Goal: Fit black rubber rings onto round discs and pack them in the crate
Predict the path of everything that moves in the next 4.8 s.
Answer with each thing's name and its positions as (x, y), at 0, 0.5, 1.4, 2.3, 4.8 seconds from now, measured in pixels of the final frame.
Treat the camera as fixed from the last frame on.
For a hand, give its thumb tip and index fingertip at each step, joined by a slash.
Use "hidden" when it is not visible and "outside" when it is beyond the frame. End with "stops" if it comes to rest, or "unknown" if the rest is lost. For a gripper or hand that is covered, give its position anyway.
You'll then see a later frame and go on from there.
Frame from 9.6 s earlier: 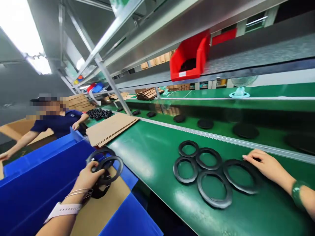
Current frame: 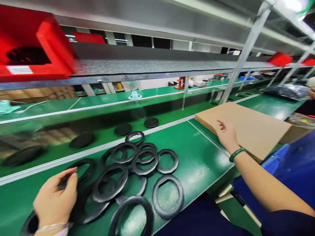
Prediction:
left hand: (74, 171)/(74, 170) (91, 170)/(91, 168) (144, 166)/(146, 153) (145, 165)/(142, 153) (146, 168)/(143, 155)
right hand: (214, 127)/(217, 121) (154, 135)/(153, 135) (145, 140)/(141, 135) (143, 150)/(137, 143) (147, 152)/(144, 146)

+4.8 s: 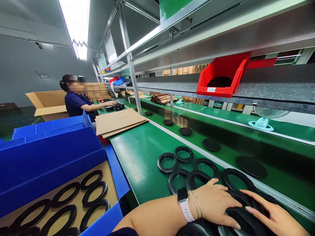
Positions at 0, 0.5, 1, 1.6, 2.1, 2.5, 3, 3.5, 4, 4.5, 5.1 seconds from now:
glossy black ring: hidden hidden hidden hidden hidden (278, 189) (263, 202) (251, 201) (255, 206) (255, 209) (254, 208)
left hand: (239, 227)/(242, 205) (241, 228)/(243, 206) (242, 229)/(243, 206) (243, 232)/(243, 206) (241, 231)/(245, 207) (240, 210)/(248, 192) (252, 213)/(249, 203) (250, 215)/(245, 208) (254, 219)/(246, 210) (254, 221)/(247, 212) (252, 220)/(247, 214)
right hand: (248, 206)/(244, 191) (248, 207)/(242, 192) (249, 207)/(240, 192) (249, 207)/(242, 192) (246, 204)/(238, 189) (271, 191)/(263, 171) (292, 195)/(259, 175) (283, 187)/(279, 183) (269, 192)/(264, 186) (269, 191)/(266, 181) (269, 189)/(264, 179)

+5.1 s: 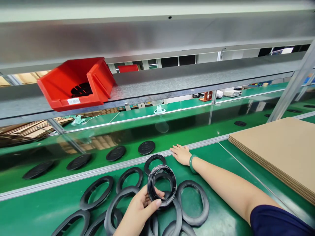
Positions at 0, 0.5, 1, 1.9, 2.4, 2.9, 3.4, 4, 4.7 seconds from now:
glossy black ring: (162, 186) (162, 186) (162, 187) (162, 186) (158, 184) (159, 193) (156, 192) (153, 195) (168, 232)
left hand: (161, 199)/(161, 194) (162, 199)/(161, 195) (162, 200)/(162, 195) (161, 200)/(161, 195) (159, 200)/(157, 182) (161, 205)/(158, 208) (162, 208)/(156, 209) (161, 212)/(152, 215) outside

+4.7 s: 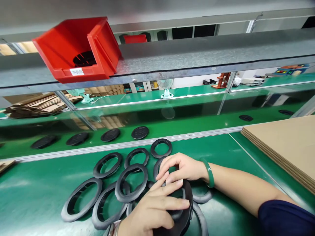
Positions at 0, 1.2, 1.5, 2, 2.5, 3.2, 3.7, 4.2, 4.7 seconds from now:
glossy black ring: (173, 208) (175, 210) (175, 207) (172, 212) (171, 212) (167, 212) (157, 179) (151, 159) (150, 160)
left hand: outside outside/(175, 232) outside/(169, 234) outside outside outside/(169, 233) unknown
right hand: (166, 185)/(158, 179) (164, 183)/(162, 180) (166, 176)/(166, 177) (165, 177)/(167, 176) (165, 177)/(165, 178) (164, 178)/(164, 183) (161, 172)/(159, 170) (175, 138)/(176, 139) (180, 137)/(179, 137)

